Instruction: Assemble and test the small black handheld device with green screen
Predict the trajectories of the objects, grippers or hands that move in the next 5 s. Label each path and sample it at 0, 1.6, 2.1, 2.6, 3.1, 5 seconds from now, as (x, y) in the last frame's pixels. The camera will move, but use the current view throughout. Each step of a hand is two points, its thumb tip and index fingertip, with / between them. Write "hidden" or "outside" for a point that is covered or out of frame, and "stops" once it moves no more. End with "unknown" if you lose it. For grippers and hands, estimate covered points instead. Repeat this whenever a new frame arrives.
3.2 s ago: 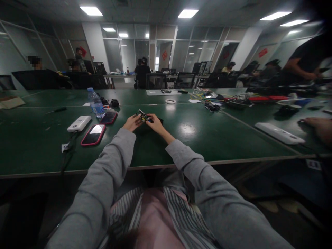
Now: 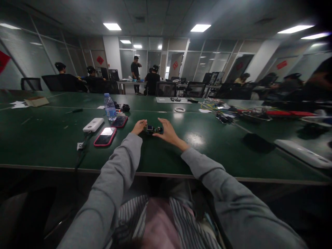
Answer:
green circuit board with screen: (154, 129) hidden (157, 126) (158, 125) (162, 127) (260, 137)
left hand: (146, 120)/(145, 121) (146, 118)/(148, 121) (154, 119)/(158, 121) (152, 118)/(156, 120) (157, 124)/(157, 121) (158, 128)/(159, 129)

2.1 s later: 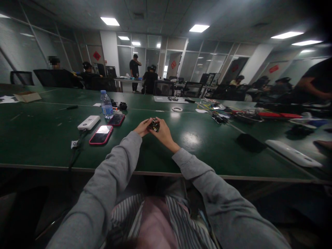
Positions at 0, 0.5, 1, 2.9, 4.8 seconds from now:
green circuit board with screen: (155, 125) (156, 123) (159, 126) (253, 137) (248, 137)
left hand: (152, 118)/(155, 119) (150, 117)/(154, 119) (154, 123)/(155, 119) (155, 127)/(157, 128) (156, 127)/(157, 128)
right hand: (152, 129)/(155, 117) (153, 127)/(154, 118) (162, 120)/(156, 124) (249, 135)/(256, 131) (244, 135)/(249, 130)

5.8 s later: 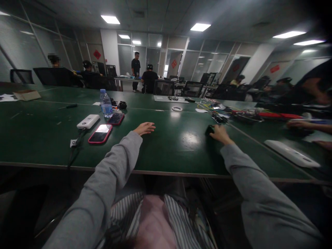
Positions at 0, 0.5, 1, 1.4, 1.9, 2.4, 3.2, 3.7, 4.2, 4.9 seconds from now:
green circuit board with screen: (212, 130) (146, 119) (145, 119) hidden hidden hidden hidden hidden hidden hidden
black device casing: (210, 132) (146, 122) (146, 121) (146, 124) (148, 118) (149, 122) (149, 123) stops
left hand: (153, 123)/(154, 124) (141, 116)/(143, 119) (139, 120)/(139, 115) (147, 122)/(144, 117) (145, 112)/(153, 117) (146, 117)/(155, 118) (145, 118)/(154, 120) (146, 116)/(153, 122) (153, 121)/(151, 120) (153, 122)/(150, 120)
right hand: (210, 133)/(213, 126) (168, 130)/(166, 125) (159, 129)/(158, 126) (162, 128)/(161, 124) (158, 126)/(157, 124) (154, 121)/(152, 123) (152, 123)/(151, 126) (154, 123)/(153, 124) (155, 123)/(154, 123) (156, 122)/(155, 124)

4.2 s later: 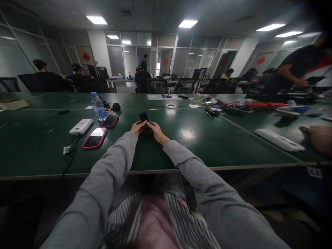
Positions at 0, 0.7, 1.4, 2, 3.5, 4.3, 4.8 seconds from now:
black device casing: (145, 122) (145, 123) (145, 122) (145, 123) (142, 128) (147, 125) (145, 125)
left hand: (147, 121)/(144, 120) (146, 121)/(143, 120) (146, 122)/(144, 120) (147, 122)/(145, 121) (134, 116)/(145, 118) (146, 121)/(145, 119) (145, 120)/(144, 120)
right hand: (148, 123)/(148, 122) (150, 121)/(149, 123) (148, 123)/(149, 123) (147, 124)/(149, 122) (143, 128)/(145, 124) (147, 126)/(148, 123) (146, 126)/(148, 123)

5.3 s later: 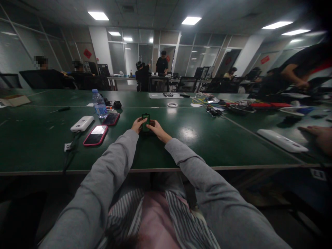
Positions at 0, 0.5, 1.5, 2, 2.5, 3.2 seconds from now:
green circuit board with screen: (146, 122) (145, 123) (149, 122) (149, 122) (151, 121) (151, 114)
black device casing: (146, 123) (145, 123) (149, 122) (149, 122) (151, 121) (151, 114)
left hand: (147, 119)/(145, 117) (146, 119)/(144, 117) (149, 123)/(147, 118) (149, 123)/(147, 118) (148, 120)/(148, 117) (148, 110)/(149, 110)
right hand: (147, 125)/(149, 121) (146, 126)/(149, 121) (150, 123)/(152, 122) (150, 124)/(153, 121) (150, 123)/(152, 122) (152, 115)/(151, 115)

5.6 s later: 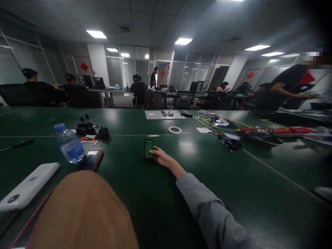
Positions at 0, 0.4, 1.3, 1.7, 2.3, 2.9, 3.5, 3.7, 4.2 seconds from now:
right hand: (151, 152)/(151, 146) (151, 152)/(150, 147) (151, 149)/(151, 144) (151, 147)/(151, 143) (150, 148)/(151, 143) (149, 148)/(152, 139) (148, 150)/(150, 140) (148, 153)/(147, 143) (147, 152)/(147, 144)

